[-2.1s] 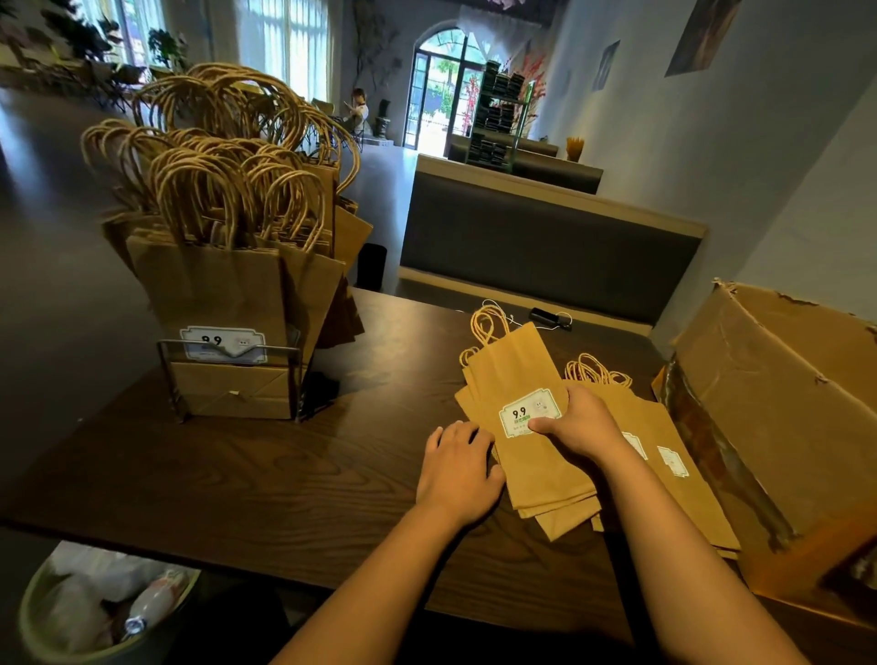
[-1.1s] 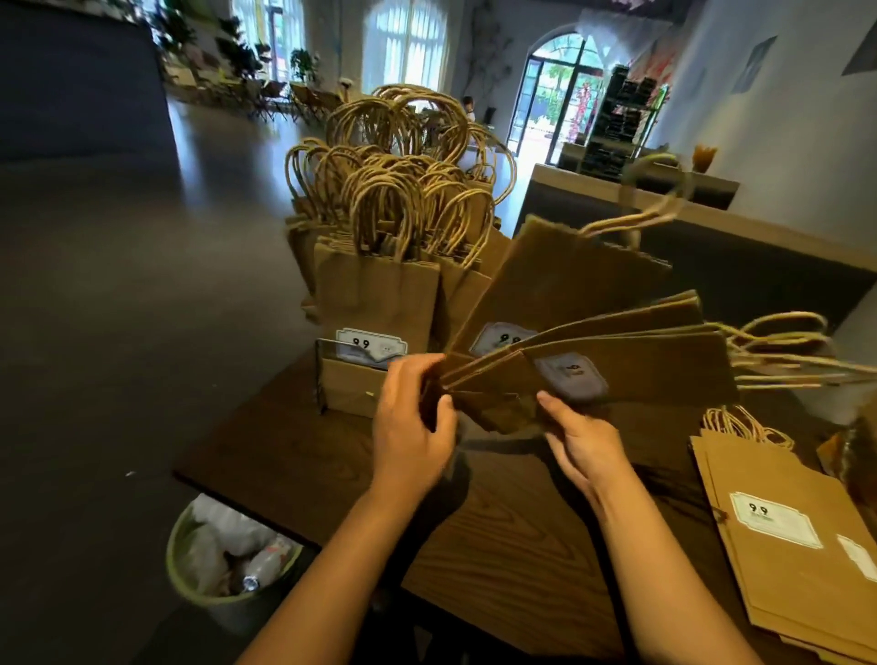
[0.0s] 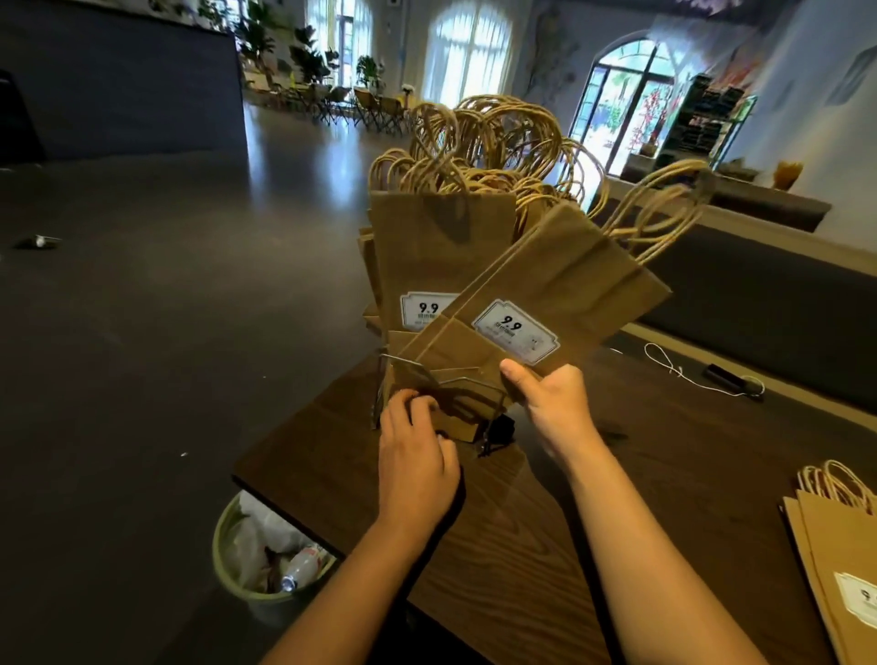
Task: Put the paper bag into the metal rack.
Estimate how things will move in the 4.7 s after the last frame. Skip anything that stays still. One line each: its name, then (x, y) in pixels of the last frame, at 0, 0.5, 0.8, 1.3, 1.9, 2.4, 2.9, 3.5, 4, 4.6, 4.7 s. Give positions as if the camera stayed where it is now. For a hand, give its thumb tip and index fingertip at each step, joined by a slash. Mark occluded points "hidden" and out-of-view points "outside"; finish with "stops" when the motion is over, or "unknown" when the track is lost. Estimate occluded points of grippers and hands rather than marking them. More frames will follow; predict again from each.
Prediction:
bunch of brown paper bags: (518, 302) (506, 323) (511, 327) (499, 320) (478, 350) stops
bunch of brown paper bags: (844, 583) (844, 583) (844, 583) (844, 583) (844, 583) (844, 583) (844, 583) (804, 580) (790, 539) (680, 381) (678, 359)
left hand: (440, 437)/(436, 407) (433, 434)/(415, 392) (429, 435)/(401, 386) (432, 428)/(401, 380) (433, 428)/(401, 381) (476, 440)/(461, 391) (669, 520)/(666, 472) (744, 608)/(729, 562) (775, 597)/(768, 580) (459, 422)/(456, 400) (440, 425)/(435, 396)
right hand: (501, 362)/(507, 362) (498, 373)/(508, 390) (503, 384)/(514, 370) (506, 372)/(505, 380) (492, 413)/(490, 399) (549, 426)/(556, 381) (794, 531)/(848, 498) (832, 598)/outside (824, 565)/(854, 559) (622, 431)/(621, 430) (604, 412)/(607, 398)

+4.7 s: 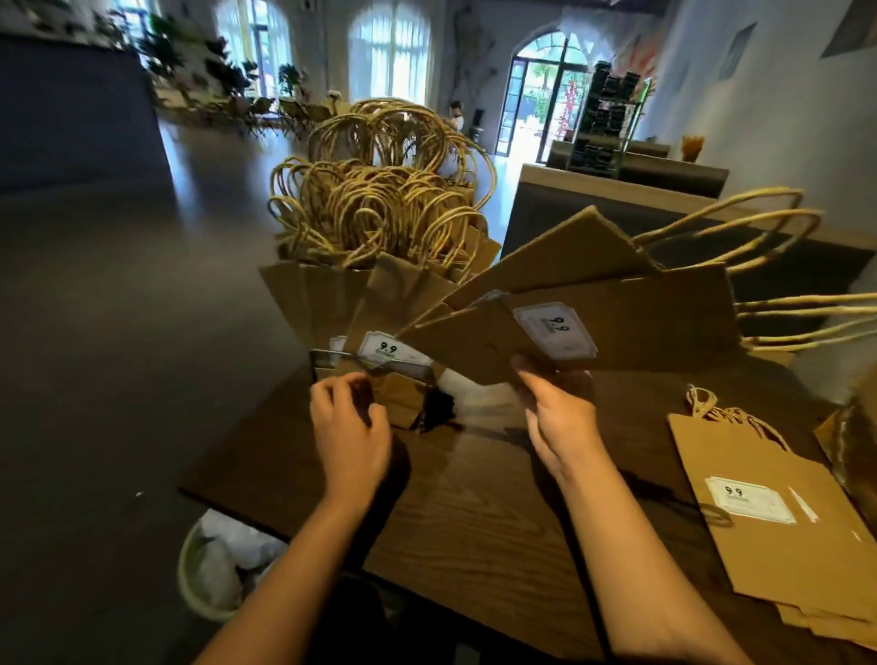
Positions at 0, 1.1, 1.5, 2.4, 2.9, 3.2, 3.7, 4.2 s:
bunch of brown paper bags: (575, 315) (456, 273) (432, 307) (408, 340) stops
bunch of brown paper bags: (758, 510) (758, 510) (758, 510) (758, 510) (758, 510) (758, 510) (758, 510) (736, 500)
left hand: (373, 407)/(364, 380) (363, 412)/(343, 368) (345, 415)/(332, 389) (348, 417)/(322, 392) (361, 413)/(343, 379) (395, 415)/(386, 381) (592, 475)/(595, 465) (643, 514)/(637, 502)
right hand: (511, 369)/(514, 357) (421, 327)/(439, 361) (420, 350)/(428, 376) (422, 391)/(436, 393) (446, 394)/(452, 379) (497, 399)/(496, 376) (708, 462)/(728, 451) (731, 502)/(825, 494)

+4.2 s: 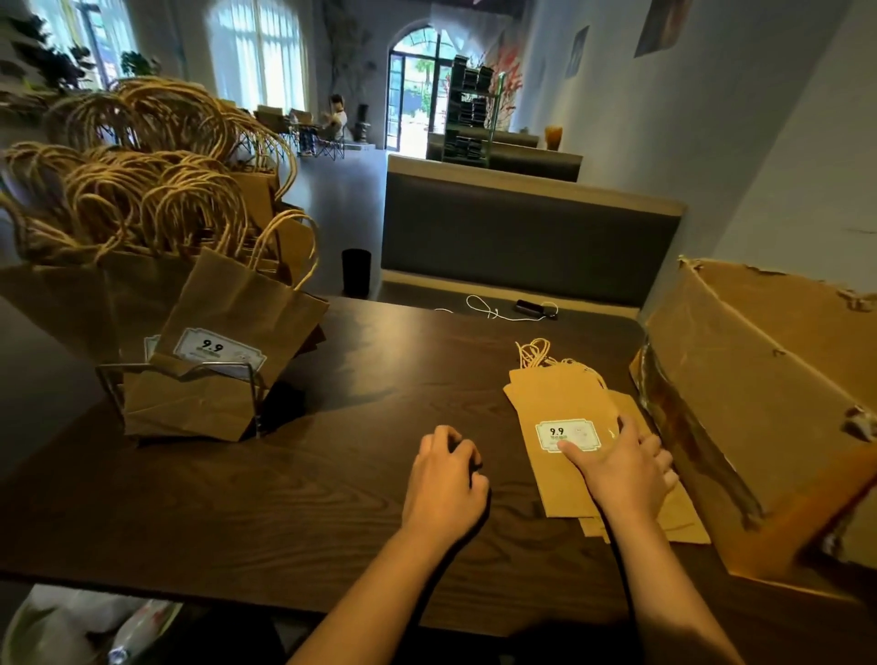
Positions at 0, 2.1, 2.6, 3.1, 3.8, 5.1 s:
bunch of brown paper bags: (569, 439) hidden (300, 282) (235, 289) (230, 318) (223, 336)
left hand: (480, 468)/(478, 458) (220, 440)/(189, 382) (241, 448)/(209, 379) (216, 441)/(202, 403) (205, 440)/(192, 421) (200, 442)/(173, 412)

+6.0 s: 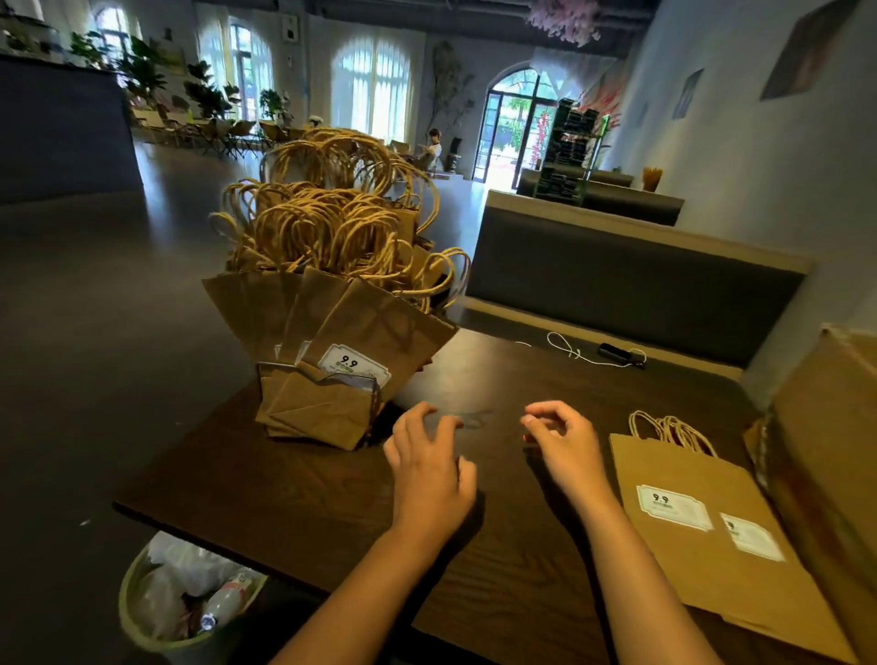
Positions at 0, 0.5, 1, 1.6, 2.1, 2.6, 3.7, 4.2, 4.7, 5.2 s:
bunch of brown paper bags: (680, 518) (687, 518) (661, 518) (628, 509) (639, 423) (561, 418) hidden hidden (405, 275) (403, 287)
left hand: (463, 462)/(458, 427) (604, 523)/(584, 492) (623, 535)/(596, 495) (616, 531)/(588, 500) (572, 442)/(572, 427) (507, 431)/(527, 423) (355, 419)/(354, 402) (346, 439)/(317, 388) (348, 442)/(315, 386) (351, 444)/(328, 385)
right hand: (527, 416)/(525, 408) (699, 505)/(742, 514) (664, 503)/(704, 511) (624, 489)/(669, 495) (644, 427)/(663, 412) (556, 445)/(568, 431) unknown

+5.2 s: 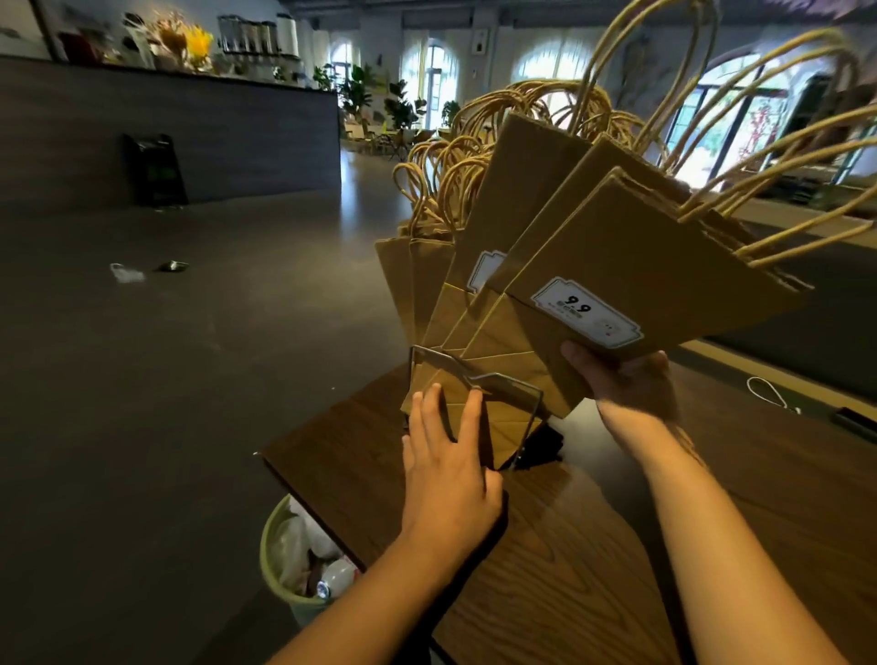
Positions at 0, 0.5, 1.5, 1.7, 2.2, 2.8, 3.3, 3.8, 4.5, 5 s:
bunch of brown paper bags: (589, 281) (582, 298) (513, 313) (529, 314) (515, 330) (539, 307) (525, 331) (507, 355) (505, 356) (499, 349)
left hand: (490, 464)/(475, 387) (490, 463)/(478, 392) (487, 461)/(470, 431) (485, 462)/(469, 436) (470, 451)/(443, 399) (467, 446)/(427, 380) (465, 446)/(423, 387) (461, 446)/(423, 384) (449, 440)/(424, 383) (459, 444)/(442, 397)
right hand: (567, 344)/(589, 314) (575, 348)/(596, 317) (541, 354)/(550, 323) (554, 351)/(557, 320) (528, 374)/(543, 367) (576, 352)/(575, 345) (548, 382)/(550, 392) (535, 407)/(539, 418) (547, 382)/(549, 399) (614, 453)/(604, 454)

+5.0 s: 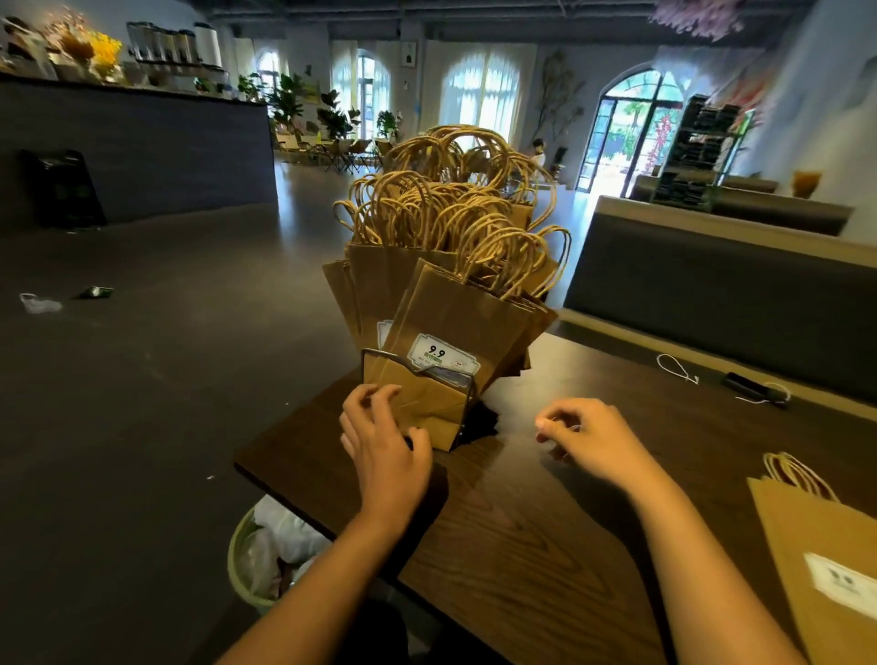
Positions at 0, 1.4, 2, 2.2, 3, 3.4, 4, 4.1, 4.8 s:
bunch of brown paper bags: (829, 576) (786, 574) (776, 558) (783, 528) (642, 312) (498, 267) (495, 298) (501, 306) (445, 319)
left hand: (416, 431)/(399, 392) (757, 613)/(716, 550) (740, 590)/(707, 519) (733, 558)/(655, 465) (434, 425)/(427, 390) (433, 456)/(414, 382) (433, 456)/(418, 384) (433, 456)/(418, 383) (424, 448)/(418, 414)
right hand: (540, 423)/(532, 426) (732, 557)/(829, 537) (771, 565)/(789, 543) (782, 542)/(791, 509) (564, 394)/(559, 398) (497, 342)/(510, 335) (496, 360)/(489, 370) (496, 365)/(485, 372) (478, 371)/(478, 391)

